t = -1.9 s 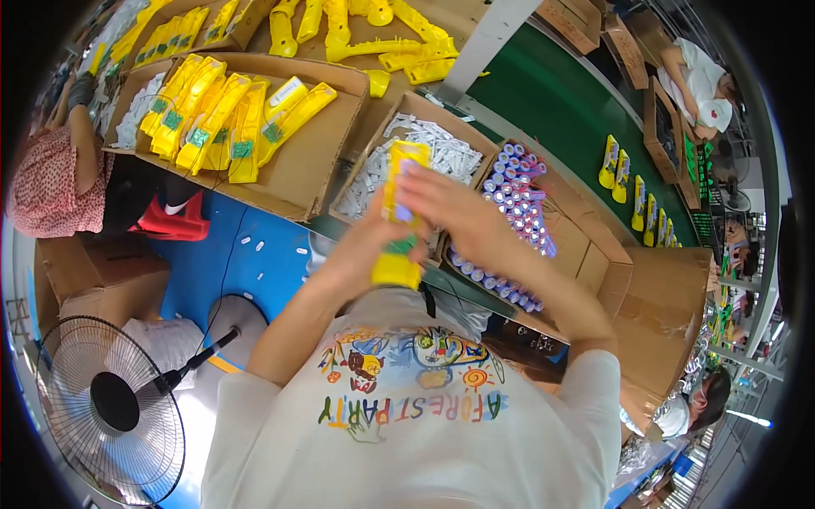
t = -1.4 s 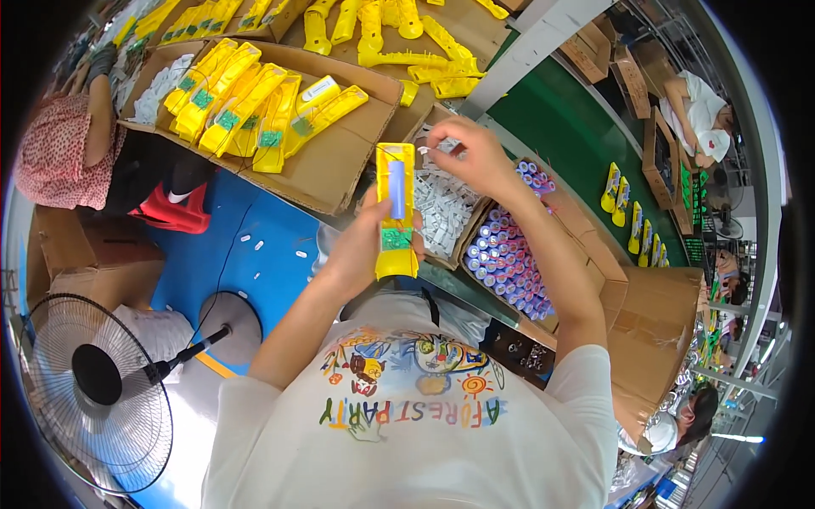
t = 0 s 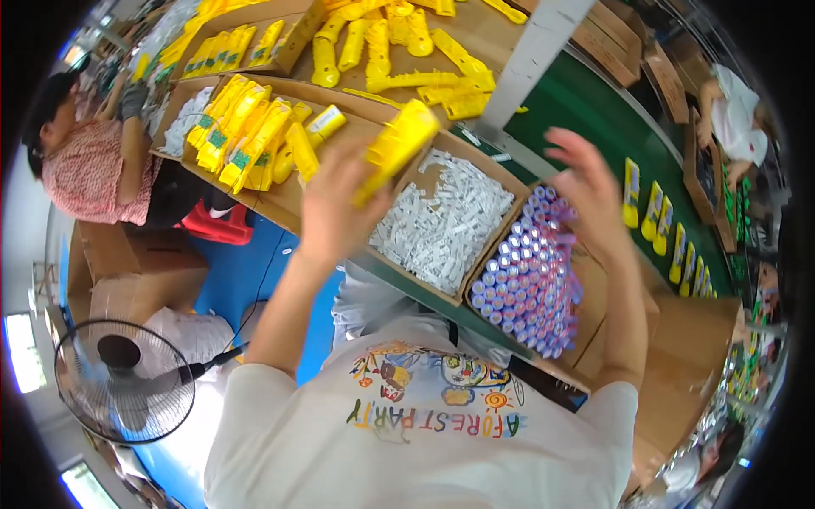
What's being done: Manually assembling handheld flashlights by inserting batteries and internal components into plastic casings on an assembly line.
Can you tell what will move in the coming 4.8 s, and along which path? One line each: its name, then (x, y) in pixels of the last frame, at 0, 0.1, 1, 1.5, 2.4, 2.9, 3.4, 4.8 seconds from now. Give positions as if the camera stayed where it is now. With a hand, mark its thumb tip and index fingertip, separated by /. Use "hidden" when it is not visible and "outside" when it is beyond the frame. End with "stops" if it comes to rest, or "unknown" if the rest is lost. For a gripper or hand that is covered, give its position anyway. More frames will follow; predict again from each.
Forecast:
yellow flashlight casing: (397, 150) (483, 210) (464, 229) (458, 234) (457, 235) (483, 253) (494, 288) (421, 249)
purple cylindrical battery: hidden hidden hidden hidden hidden hidden (499, 285) (428, 239)
left hand: (383, 194)/(375, 179) (434, 237)/(436, 224) (461, 274)/(471, 213) (458, 282)/(465, 228) (455, 275)/(465, 226) (474, 275)/(486, 251) (491, 299)/(507, 269) (419, 247)/(447, 236)
right hand: (565, 174)/(559, 139) (519, 213)/(512, 151) (475, 272)/(479, 254) (467, 269)/(472, 262) (489, 257)/(494, 249) (573, 251)/(572, 231) (520, 284)/(511, 261) (445, 252)/(434, 203)

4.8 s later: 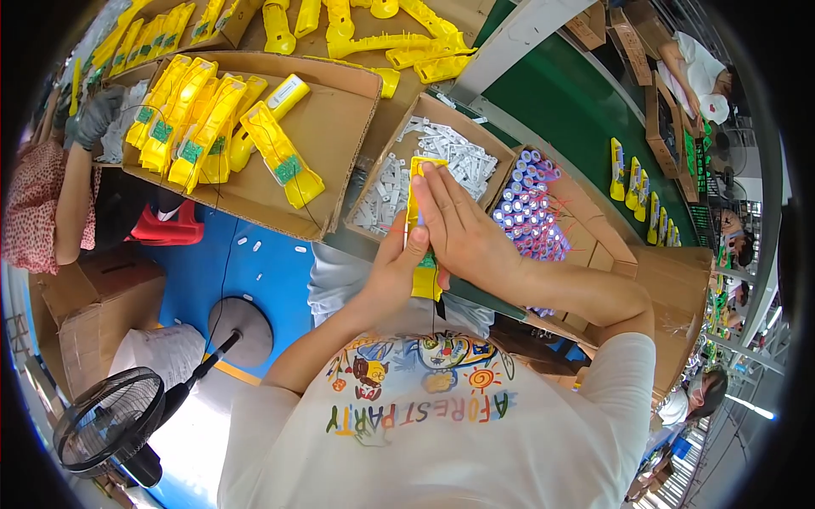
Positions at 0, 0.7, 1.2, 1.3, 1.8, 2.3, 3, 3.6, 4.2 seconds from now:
yellow flashlight casing: (424, 227) (428, 232) (384, 231) (388, 234) (423, 228) (384, 240) (435, 249) (489, 252) (480, 253)
purple cylindrical battery: (422, 214) (425, 205) (379, 209) (383, 210) (407, 189) (357, 195) (435, 223) (490, 231) (477, 229)
small white plastic piece: hidden hidden hidden hidden hidden (434, 184) (447, 187) (493, 193) (485, 192)
left hand: (418, 224)/(438, 208) (427, 245)/(427, 206) (366, 243)/(391, 211) (362, 229)/(395, 205) (421, 211)/(417, 180) (362, 208)/(369, 179) (440, 246)/(434, 216) (496, 244)/(494, 223) (493, 224)/(492, 218)
right hand: (438, 225)/(426, 174) (420, 226)/(405, 190) (460, 145)/(461, 134) (468, 144)/(470, 134) (467, 198)/(478, 191) (444, 186)/(450, 181) (463, 193)/(463, 180) (503, 201)/(492, 182) (499, 205)/(480, 184)

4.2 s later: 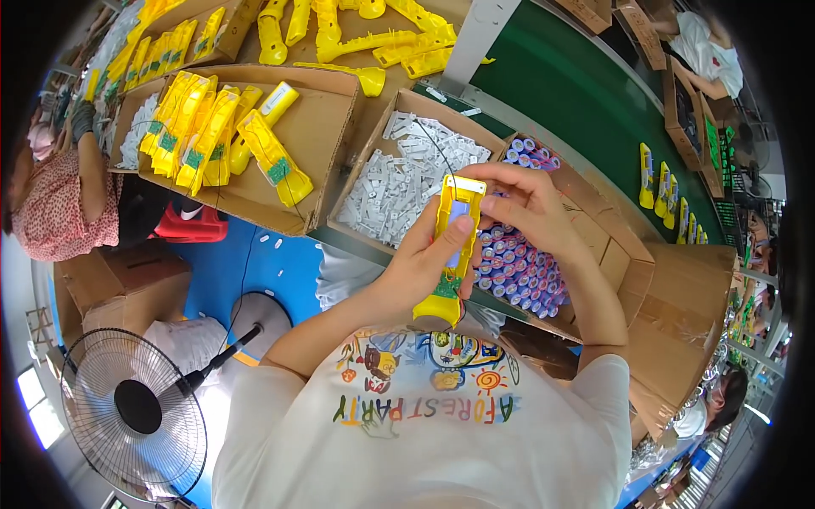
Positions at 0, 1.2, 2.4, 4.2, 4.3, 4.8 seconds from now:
yellow flashlight casing: (452, 248) (447, 259) (637, 163) stops
yellow flashlight casing: (274, 157) (274, 157) (421, 202) (363, 220) (384, 227) (410, 231)
purple cylindrical battery: (457, 224) (458, 227) (639, 157) stops
purple cylindrical battery: hidden hidden hidden (371, 185) (395, 192) (424, 196)
left hand: (471, 218)/(478, 211) (462, 236)/(469, 211) (434, 219)/(429, 171) (373, 237)/(372, 201) (382, 243)/(390, 205) (416, 234)/(423, 211)
right hand: (482, 197)/(462, 177) (485, 180)/(456, 184) (475, 243)/(467, 233) (436, 172)/(430, 162) (439, 176)/(434, 161) (434, 172)/(443, 163)

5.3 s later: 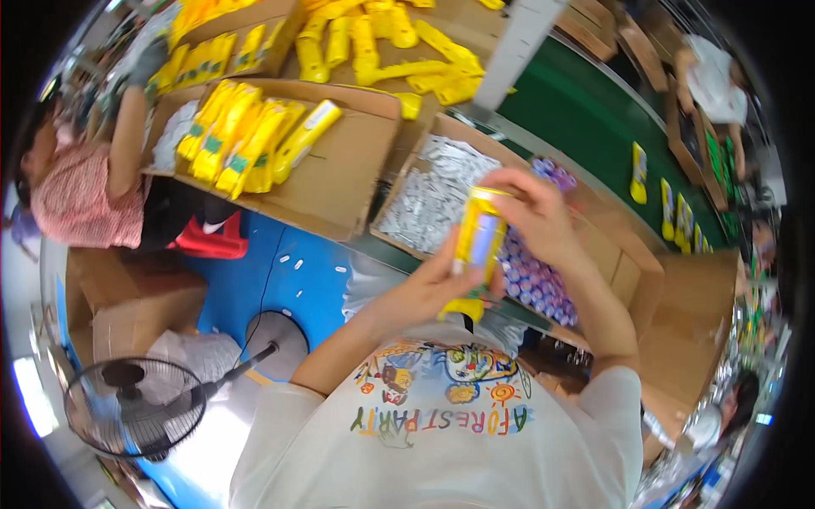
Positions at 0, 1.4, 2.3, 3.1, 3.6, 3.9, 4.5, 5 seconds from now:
yellow flashlight casing: (476, 251) (641, 177) stops
yellow flashlight casing: (306, 136) (464, 211) (507, 254) (469, 218) (412, 233) (380, 227) (442, 245) (489, 239)
purple cylindrical battery: (483, 239) (641, 170) stops
purple cylindrical battery: hidden hidden (589, 229) (481, 216) (410, 212) (373, 207) (448, 231) (499, 224)
small white plastic piece: hidden hidden hidden hidden hidden (440, 193) (446, 190) (492, 188)
left hand: (473, 260)/(484, 226) (471, 253)/(473, 198) (499, 271)/(509, 233) (473, 254)/(465, 200) (420, 239)/(416, 213) (384, 219)/(388, 210) (446, 249)/(449, 225) (490, 253)/(489, 230)
right hand: (504, 193)/(494, 178) (504, 218)/(506, 218) (587, 227)/(579, 221) (480, 222)/(492, 243) (418, 209)/(435, 207) (445, 203)/(445, 189) (458, 190)/(468, 172) (500, 192)/(520, 213)

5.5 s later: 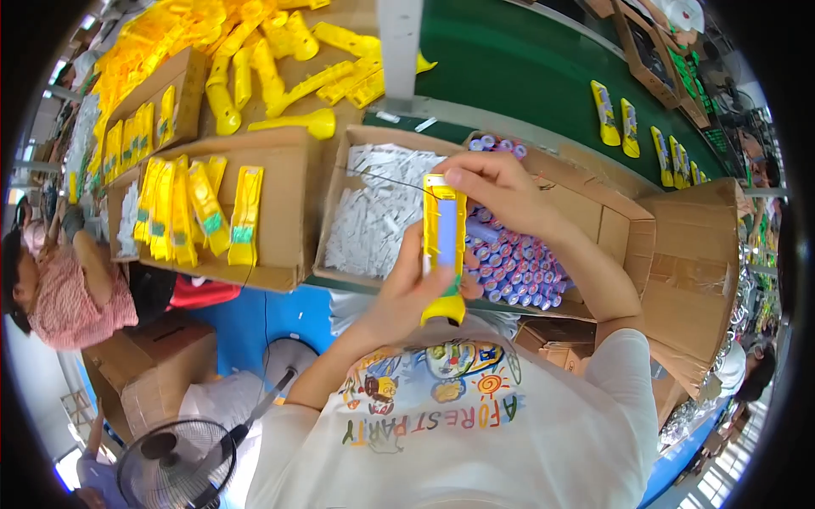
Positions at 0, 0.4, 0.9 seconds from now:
yellow flashlight casing: (443, 246) (567, 113) (599, 128)
yellow flashlight casing: (246, 215) (236, 218) (399, 213)
purple cylindrical battery: (447, 232) (568, 100) (598, 119)
left hand: (435, 265)/(441, 229) (237, 253)/(211, 219) (417, 240)/(401, 187)
right hand: (456, 166)/(438, 172) (573, 64)/(574, 61) (457, 258)/(446, 251)

